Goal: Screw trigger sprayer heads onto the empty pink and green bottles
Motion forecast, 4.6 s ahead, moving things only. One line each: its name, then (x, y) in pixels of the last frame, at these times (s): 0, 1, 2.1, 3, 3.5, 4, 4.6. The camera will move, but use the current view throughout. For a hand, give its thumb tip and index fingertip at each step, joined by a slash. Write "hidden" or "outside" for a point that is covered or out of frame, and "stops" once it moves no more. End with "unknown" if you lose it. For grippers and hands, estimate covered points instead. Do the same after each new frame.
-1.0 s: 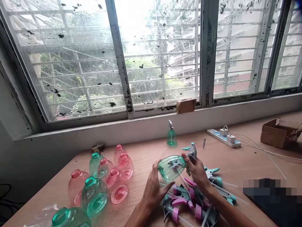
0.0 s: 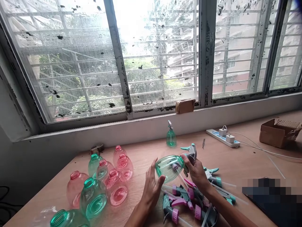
left hand: (163, 174)/(157, 159) (170, 180)/(159, 161) (156, 168)/(159, 160) (171, 180)/(161, 162) (166, 174)/(164, 164) (162, 172)/(163, 164) (174, 185)/(160, 161)

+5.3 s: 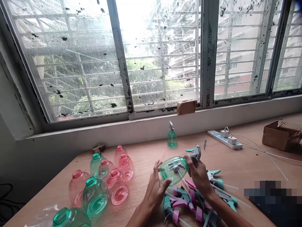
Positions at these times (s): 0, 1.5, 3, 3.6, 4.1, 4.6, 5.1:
green translucent bottle: (173, 170) (175, 168) (173, 167) (174, 166) (179, 154) (192, 149) (184, 143)
teal and grey trigger sprayer: (196, 153) (194, 153) (191, 153) (190, 147) (193, 138) (193, 132) (185, 129)
left hand: (169, 179)/(159, 160) (170, 178)/(164, 163) (171, 179)/(162, 161) (171, 180)/(161, 160) (173, 185)/(166, 163) (178, 193)/(172, 181) (164, 176)/(161, 164)
right hand: (185, 157)/(189, 168) (186, 154)/(183, 158) (185, 154)/(183, 158) (185, 154)/(185, 159) (181, 160)/(188, 149) (190, 146)/(194, 140) (182, 141)/(189, 134)

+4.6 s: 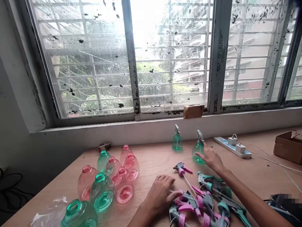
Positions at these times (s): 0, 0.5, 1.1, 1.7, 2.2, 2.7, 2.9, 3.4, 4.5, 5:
green translucent bottle: (199, 153) (190, 147) (193, 145) stops
teal and grey trigger sprayer: (200, 136) (191, 132) stops
pink translucent bottle: (124, 187) (124, 187) (124, 187) (124, 187) (145, 182) (160, 175) (169, 171) (169, 175) (170, 176) (171, 173)
pink and grey trigger sprayer: (181, 168) (181, 168) (181, 168) (181, 168) (182, 167) (185, 156) (190, 151) (201, 146) (185, 159) (188, 159)
left hand: (184, 196)/(178, 184) (170, 178)/(168, 165) (135, 160)/(136, 154) (146, 156)/(140, 149) (141, 172)/(143, 160) (163, 181)/(149, 167) (170, 178)/(160, 163) (165, 183)/(165, 164) (170, 185)/(164, 165) (165, 174)/(156, 162)
right hand: (197, 150)/(200, 144) (187, 144)/(195, 137) (194, 158)/(192, 156) (183, 174)/(182, 170) (181, 177)/(180, 170) (185, 157)/(185, 156) (189, 154)/(189, 153) (197, 151)/(198, 150) (177, 167)/(175, 163) (180, 164)/(180, 166)

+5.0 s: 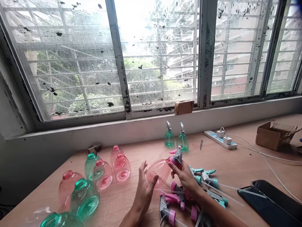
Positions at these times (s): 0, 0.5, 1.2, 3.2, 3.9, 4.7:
pink translucent bottle: (158, 173) (160, 169) (159, 170) (166, 174) (165, 173) (166, 175)
pink and grey trigger sprayer: (177, 156) (179, 156) (180, 155) hidden (182, 154) (187, 157)
left hand: (155, 174)/(147, 162) (159, 177)/(150, 164) (149, 170)/(150, 167) (163, 183)/(154, 169) (164, 185)/(153, 169) (167, 189)/(156, 165)

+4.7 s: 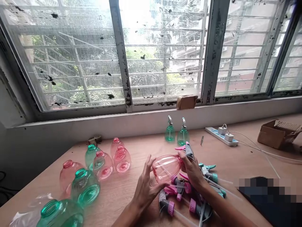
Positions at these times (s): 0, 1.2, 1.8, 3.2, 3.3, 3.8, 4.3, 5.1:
pink and grey trigger sprayer: (188, 151) (191, 150) (192, 150) (193, 151) (192, 150) (194, 150) (193, 150) (191, 150)
left hand: (166, 181)/(156, 158) (167, 183)/(157, 160) (158, 172)/(156, 159) (158, 172)/(157, 160) (161, 175)/(158, 161) (164, 179)/(154, 157) stops

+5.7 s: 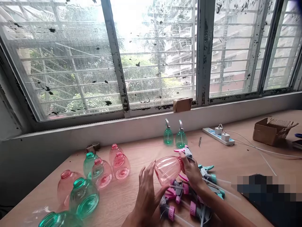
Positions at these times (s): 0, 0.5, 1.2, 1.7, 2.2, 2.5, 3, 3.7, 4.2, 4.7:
pink translucent bottle: (168, 170) (167, 171) (165, 169) (167, 146) (171, 145) stops
pink and grey trigger sprayer: (187, 153) (186, 151) (184, 150) (172, 130) (170, 129) stops
pink translucent bottle: (121, 166) (121, 166) (121, 166) (121, 166) (121, 166) (121, 166) (138, 164) (146, 161) (147, 164) (159, 169)
pink and grey trigger sprayer: hidden hidden hidden (191, 188) (191, 188) (191, 188) (191, 190) (181, 162) (192, 175) (186, 160)
left hand: (166, 186)/(156, 163) (167, 185)/(155, 164) (163, 180)/(152, 163) (159, 178)/(151, 162) (150, 174)/(145, 161) (136, 166)/(125, 156) (140, 167)/(128, 157) (149, 169)/(140, 159) (148, 171)/(142, 158) (156, 178)/(153, 161)
right hand: (179, 153)/(184, 163) (177, 156)/(183, 162) (178, 152)/(180, 162) (168, 138)/(170, 139) (169, 135)/(172, 133) (171, 143)/(173, 141) (180, 194)/(170, 179) (175, 154)/(172, 155) (178, 163)/(174, 172) (181, 156)/(176, 157)

